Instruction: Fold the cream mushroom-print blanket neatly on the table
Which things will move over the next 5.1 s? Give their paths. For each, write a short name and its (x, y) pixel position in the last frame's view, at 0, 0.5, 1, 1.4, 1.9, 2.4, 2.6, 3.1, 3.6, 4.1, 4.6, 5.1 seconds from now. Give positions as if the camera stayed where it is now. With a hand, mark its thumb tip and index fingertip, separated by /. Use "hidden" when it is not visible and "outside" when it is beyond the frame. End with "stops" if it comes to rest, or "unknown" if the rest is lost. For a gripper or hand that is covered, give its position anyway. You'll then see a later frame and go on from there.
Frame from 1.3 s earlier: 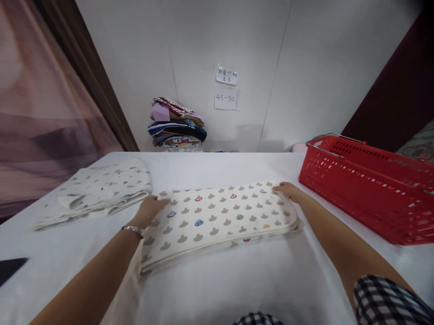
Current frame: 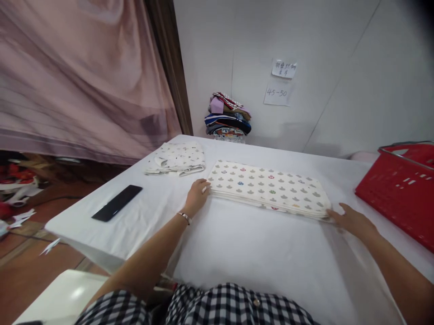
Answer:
cream mushroom-print blanket: (267, 189) (267, 190) (263, 187) (261, 185) (254, 183) (254, 182) (258, 183) (260, 186) stops
left hand: (209, 188)/(211, 185) (222, 192)/(224, 191) (221, 191)/(223, 194) (219, 193)/(222, 193) (213, 191)/(215, 190) unknown

